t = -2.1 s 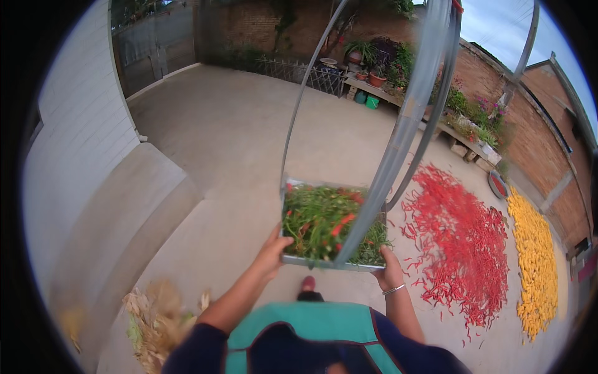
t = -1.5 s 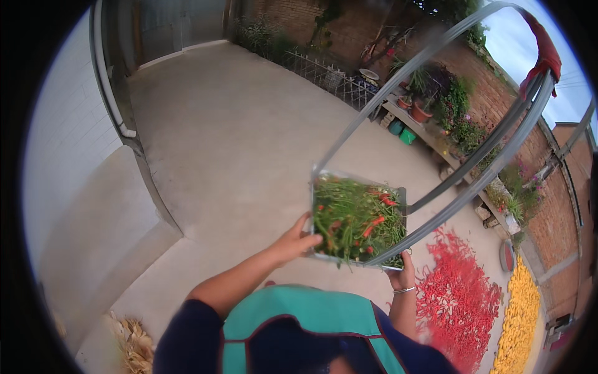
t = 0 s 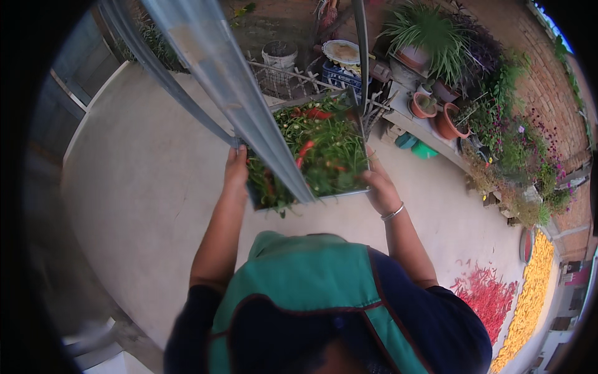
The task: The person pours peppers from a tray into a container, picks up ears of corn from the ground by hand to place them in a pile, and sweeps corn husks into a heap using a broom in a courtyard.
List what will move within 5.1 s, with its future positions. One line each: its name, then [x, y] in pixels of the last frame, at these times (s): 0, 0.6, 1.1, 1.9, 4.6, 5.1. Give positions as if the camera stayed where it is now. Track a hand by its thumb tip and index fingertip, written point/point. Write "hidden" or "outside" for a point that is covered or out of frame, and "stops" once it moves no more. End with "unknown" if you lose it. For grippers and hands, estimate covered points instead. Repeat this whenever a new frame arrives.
metal dustpan tray with red-wrapped handle: [306, 154] [285, 49] [285, 37] [284, 50] [256, 340] outside
bunch of green pepper stems and red peppers: [308, 154] [269, 50] [285, 37] [281, 44] hidden hidden
left hand: [241, 148]/[242, 145] [253, 44]/[253, 44] [264, 36]/[267, 40] [266, 50]/[269, 57] [271, 366]/[272, 361] outside
right hand: [367, 169]/[361, 145] [322, 37]/[323, 36] [307, 25]/[310, 24] [297, 37]/[301, 39] [171, 238]/[173, 237] [181, 361]/[183, 360]

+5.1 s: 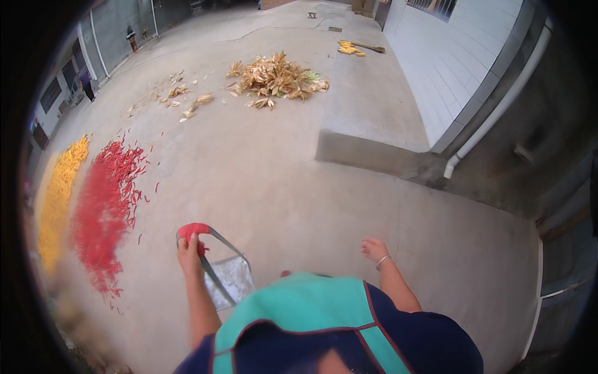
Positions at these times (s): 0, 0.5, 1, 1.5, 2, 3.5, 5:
metal dustpan tray with red-wrapped handle: [227, 279] [256, 128] [264, 75] [284, 46] [301, 27] [342, 27] [351, 39]
left hand: [193, 233]/[197, 235] [219, 98]/[223, 100] [254, 44]/[256, 45] [279, 20]/[280, 21] [291, 10]/[292, 10] [340, 9]/[340, 10] [348, 47]/[349, 49]
right hand: [366, 240]/[364, 239] [344, 134]/[343, 135] [335, 72]/[334, 74] [350, 53]/[350, 55] [345, 35]/[344, 37] [348, 35]/[348, 36] [348, 47]/[347, 49]

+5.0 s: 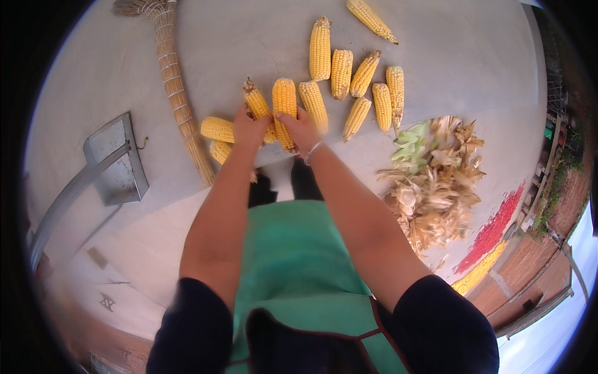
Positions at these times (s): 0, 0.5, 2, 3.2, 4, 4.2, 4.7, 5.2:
yellow ear of corn: [259, 108] [276, 232] hidden hidden hidden hidden hidden hidden
yellow ear of corn: [285, 112] [307, 237] hidden hidden hidden hidden hidden hidden
yellow ear of corn: [222, 152] [222, 152] [222, 152] [222, 152] [226, 158] [230, 178] [335, 242] [427, 355]
yellow ear of corn: [221, 130] [221, 130] [221, 130] [221, 130] [236, 148] [249, 168] [371, 257] [423, 359]
left hand: [268, 118]/[252, 108] [271, 237]/[272, 216] [417, 352]/[419, 345] [237, 171]/[229, 169] [230, 162]/[230, 158] [228, 179]/[234, 168] [317, 251]/[324, 231] [422, 354]/[420, 347]
right hand: [277, 118]/[281, 116] [283, 252]/[281, 228] [416, 347]/[421, 339] [248, 156]/[253, 139] [238, 148]/[245, 137] [254, 172]/[252, 157] [359, 265]/[350, 238] [411, 357]/[414, 348]

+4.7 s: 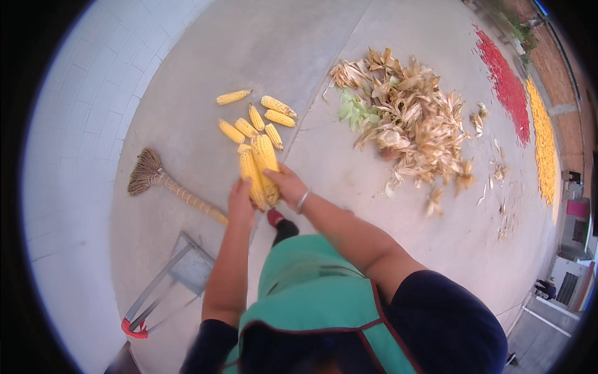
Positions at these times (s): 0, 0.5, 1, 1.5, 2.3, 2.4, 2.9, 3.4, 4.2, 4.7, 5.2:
yellow ear of corn: [250, 175] [507, 208] hidden hidden hidden hidden hidden hidden hidden hidden hidden
yellow ear of corn: [266, 166] [511, 215] hidden hidden hidden hidden hidden hidden hidden hidden hidden
straw hand broom: [179, 192] [179, 192] [179, 192] [179, 192] [179, 192] [179, 192] [179, 192] [179, 192] [199, 213] [437, 244] [454, 296]
left hand: [249, 184]/[255, 179] [504, 213]/[500, 211] [471, 241]/[466, 238] [430, 220]/[423, 221] [326, 203]/[328, 204] [318, 206]/[321, 206] [276, 199]/[280, 195] [233, 244]/[233, 240] [242, 247]/[246, 243] [409, 270]/[409, 268] [458, 257]/[455, 256]
right hand: [269, 175]/[265, 171] [505, 229]/[499, 219] [481, 234]/[479, 227] [426, 207]/[419, 203] [323, 192]/[317, 190] [316, 193]/[310, 192] [315, 184]/[310, 182] [244, 234]/[243, 221] [246, 264]/[251, 251] [416, 299]/[424, 279] [445, 292]/[442, 292]

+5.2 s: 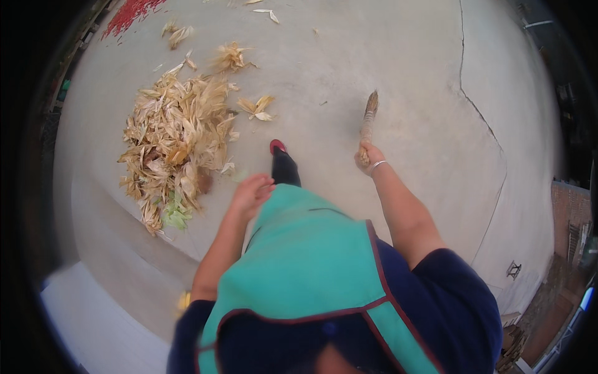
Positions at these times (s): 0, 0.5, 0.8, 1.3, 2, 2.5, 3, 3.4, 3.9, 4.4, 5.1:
straw hand broom: [367, 128] [294, 53] [355, 9] outside outside outside outside outside outside outside outside
left hand: [261, 178]/[266, 175] [260, 62]/[264, 65] [269, 16]/[272, 19] outside outside outside outside outside outside outside outside
right hand: [357, 141]/[358, 145] [317, 74]/[319, 72] [347, 21]/[347, 23] outside outside outside outside outside outside outside outside

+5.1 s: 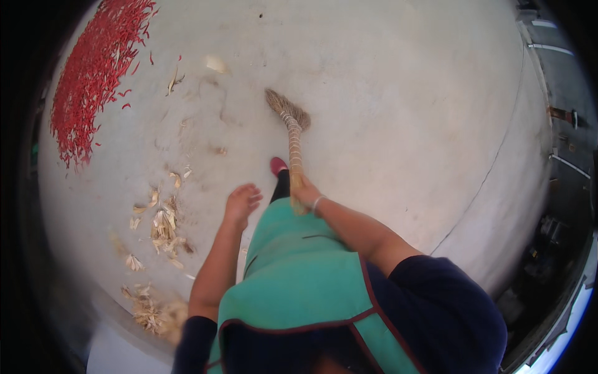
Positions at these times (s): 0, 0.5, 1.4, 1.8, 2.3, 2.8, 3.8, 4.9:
straw hand broom: [294, 142] [319, 57] [278, 17] outside outside outside [177, 73] [181, 120]
broad pale corn husk: [215, 64] [215, 64] [215, 64] [215, 64] [215, 64] [215, 64] [154, 118] [135, 188]
left hand: [254, 188]/[257, 184] [259, 130]/[263, 127] [230, 47]/[235, 46] outside/[271, 3] outside outside/[272, 3] [205, 83]/[212, 85] [185, 123]/[191, 119]
right hand: [296, 182]/[301, 168] [345, 91]/[341, 90] [309, 35]/[305, 35] outside outside [287, 4]/[292, 1] [199, 60]/[200, 64] [216, 90]/[220, 91]

